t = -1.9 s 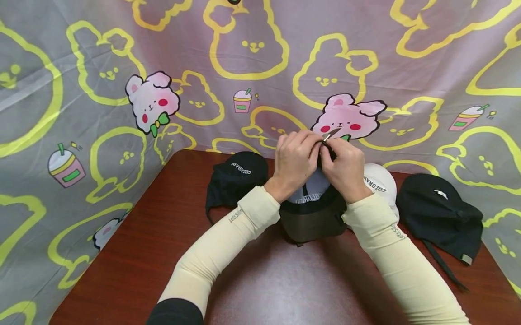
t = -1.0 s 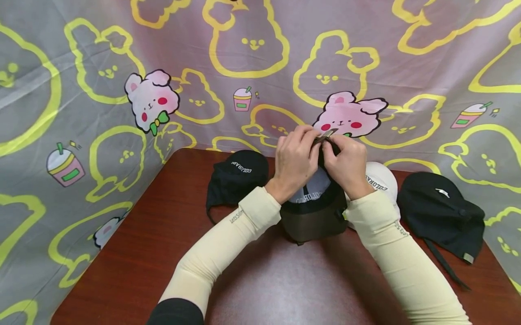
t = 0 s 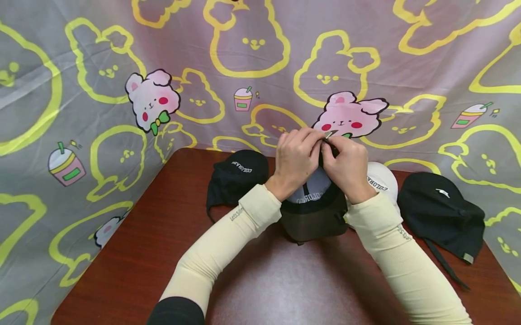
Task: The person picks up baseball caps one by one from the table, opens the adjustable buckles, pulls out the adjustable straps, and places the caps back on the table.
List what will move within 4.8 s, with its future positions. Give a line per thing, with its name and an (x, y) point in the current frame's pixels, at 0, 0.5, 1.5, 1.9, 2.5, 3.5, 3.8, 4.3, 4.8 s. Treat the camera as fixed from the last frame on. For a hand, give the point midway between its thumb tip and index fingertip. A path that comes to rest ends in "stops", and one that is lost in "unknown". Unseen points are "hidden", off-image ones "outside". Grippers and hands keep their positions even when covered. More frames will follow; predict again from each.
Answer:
dark brown baseball cap with gray lining: (313, 194) (315, 196) (316, 197) (315, 198) (315, 195) (312, 198) (311, 198) (260, 179) hidden
left hand: (323, 135) (323, 138) (326, 139) (325, 141) (325, 135) (324, 145) (320, 145) (271, 121) unknown
right hand: (325, 143) (332, 145) (329, 145) (328, 146) (333, 143) (332, 149) (335, 150) (349, 162) unknown

